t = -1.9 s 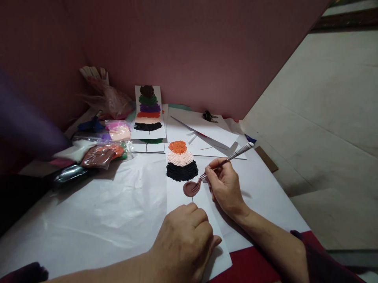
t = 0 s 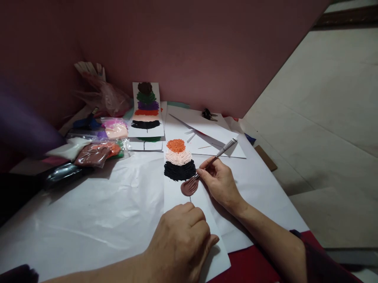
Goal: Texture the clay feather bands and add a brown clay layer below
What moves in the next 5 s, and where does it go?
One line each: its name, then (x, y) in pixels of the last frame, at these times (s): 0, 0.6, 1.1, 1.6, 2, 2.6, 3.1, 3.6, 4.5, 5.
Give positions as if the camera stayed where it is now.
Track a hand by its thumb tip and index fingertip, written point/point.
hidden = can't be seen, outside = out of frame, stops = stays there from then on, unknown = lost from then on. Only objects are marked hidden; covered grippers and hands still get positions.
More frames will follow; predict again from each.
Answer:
metal fork with striped handle: (213, 160) (216, 158) (224, 157) (220, 162) (217, 163) (215, 161) (216, 160) (217, 159) (225, 173) (220, 170)
right hand: (198, 168)/(201, 169) (200, 165)/(204, 167) (204, 161)/(209, 163) (201, 168)/(205, 169) (198, 171)/(203, 172) (198, 172)/(200, 174) (200, 168)/(202, 169) (201, 165)/(203, 167) (201, 178)/(208, 183) (200, 176)/(207, 180)

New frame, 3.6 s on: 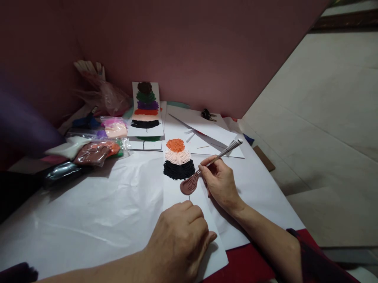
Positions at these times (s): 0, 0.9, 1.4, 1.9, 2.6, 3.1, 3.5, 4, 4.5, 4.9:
metal fork with striped handle: (216, 159) (223, 172) (219, 169) (228, 166) (221, 168) (224, 165) (231, 164) (220, 173) (217, 174) (221, 173)
right hand: (200, 164)/(202, 166) (200, 177)/(207, 182) (199, 175)/(205, 179) (206, 171)/(212, 173) (201, 176)/(205, 179) (203, 171)/(210, 174) (208, 167)/(214, 170) (196, 180)/(200, 184) (195, 182)/(199, 187) (200, 181)/(204, 186)

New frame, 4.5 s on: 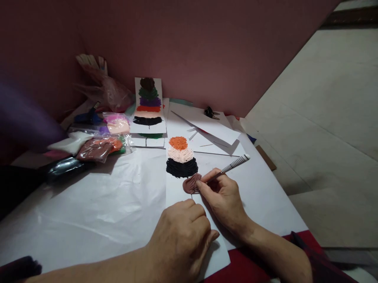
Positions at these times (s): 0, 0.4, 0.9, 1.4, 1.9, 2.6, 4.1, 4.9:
metal fork with striped handle: (221, 173) (225, 172) (253, 169) (181, 185) (162, 168) (165, 171) (168, 174) (168, 174)
left hand: (212, 226)/(205, 242) (213, 226)/(206, 242) (206, 216)/(213, 224) (192, 190)/(198, 198) (175, 164)/(176, 179) (182, 166)/(182, 182) (185, 176)/(182, 183) (183, 173)/(182, 177)
right hand: (198, 180)/(202, 186) (203, 179)/(207, 185) (222, 169)/(221, 169) (218, 195)/(205, 198) (214, 169)/(204, 182) (211, 169)/(204, 181) (208, 171)/(206, 187) (203, 180)/(210, 201)

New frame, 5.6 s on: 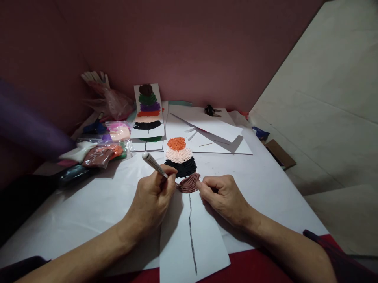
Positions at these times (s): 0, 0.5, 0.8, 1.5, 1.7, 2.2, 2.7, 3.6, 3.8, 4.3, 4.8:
metal fork with striped handle: (164, 175) (161, 171) (159, 170) (148, 172) (162, 175) (163, 172) (160, 168) (143, 166) (160, 171) (165, 171) (161, 168)
left hand: (172, 177)/(176, 176) (166, 173)/(172, 171) (163, 171)/(169, 168) (162, 168)/(166, 163) (172, 175)/(176, 172) (172, 173)/(176, 172) (167, 167)/(172, 165) (156, 163)/(161, 156) (171, 170)/(175, 168) (175, 173)/(179, 173) (168, 169)/(173, 167)

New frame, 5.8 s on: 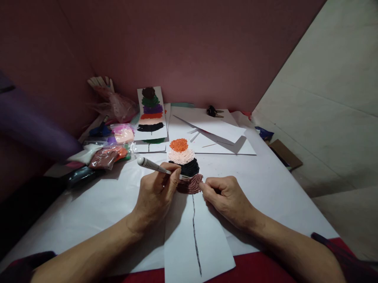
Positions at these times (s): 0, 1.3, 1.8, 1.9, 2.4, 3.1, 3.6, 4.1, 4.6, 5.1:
metal fork with striped handle: (167, 171) (162, 169) (156, 165) (156, 165) (161, 169) (165, 169) (158, 164) (144, 165) (165, 176) (165, 173)
left hand: (178, 172)/(181, 170) (170, 170)/(174, 167) (164, 168)/(170, 164) (163, 168)/(169, 164) (172, 170)/(176, 166) (174, 170)/(179, 169) (166, 168)/(171, 164) (158, 165)/(163, 159) (175, 177)/(180, 173) (171, 174)/(178, 173)

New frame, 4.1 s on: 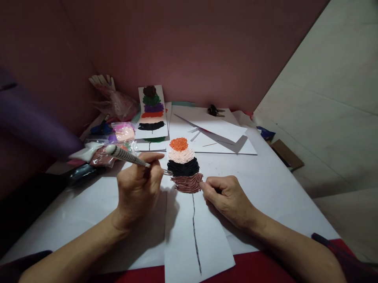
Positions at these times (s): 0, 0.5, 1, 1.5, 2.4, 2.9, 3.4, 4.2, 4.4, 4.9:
metal fork with striped handle: (145, 164) (165, 175) (165, 172) (161, 169) (166, 173) (163, 169) (158, 165) (162, 169) (160, 166) (157, 163)
left hand: (158, 164)/(164, 158) (175, 175)/(181, 172) (171, 173)/(178, 171) (166, 171)/(173, 170) (175, 175)/(181, 172) (169, 170)/(175, 169) (165, 167)/(171, 167) (170, 168)/(176, 167) (169, 168)/(174, 166) (166, 165)/(171, 164)

